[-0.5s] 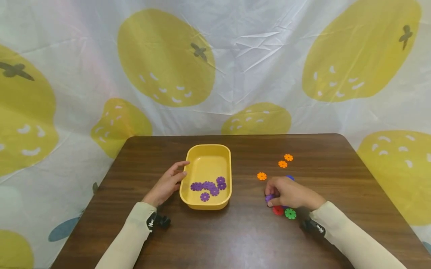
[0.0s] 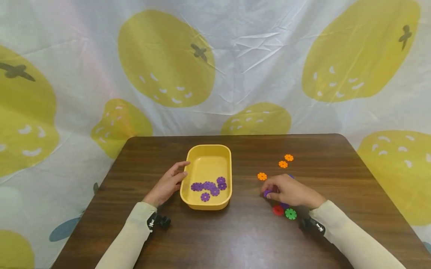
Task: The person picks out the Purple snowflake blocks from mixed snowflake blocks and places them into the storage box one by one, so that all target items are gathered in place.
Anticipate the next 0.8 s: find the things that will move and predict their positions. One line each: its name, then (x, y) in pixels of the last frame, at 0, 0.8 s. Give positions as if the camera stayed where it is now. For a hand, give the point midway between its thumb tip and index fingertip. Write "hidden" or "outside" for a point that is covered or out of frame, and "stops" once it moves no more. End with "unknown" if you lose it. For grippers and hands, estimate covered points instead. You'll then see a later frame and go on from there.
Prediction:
purple snowflake block: (267, 194) (254, 176)
right hand: (264, 192) (250, 176)

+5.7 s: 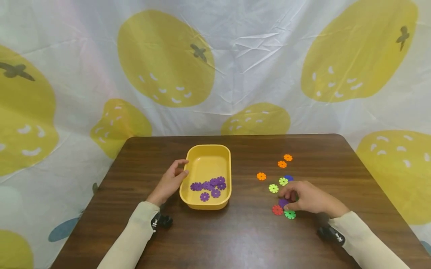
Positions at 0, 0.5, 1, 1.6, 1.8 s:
purple snowflake block: (284, 203) (283, 200) (277, 188) (259, 177) (254, 175)
right hand: (280, 199) (280, 198) (273, 189) (256, 177) (251, 174)

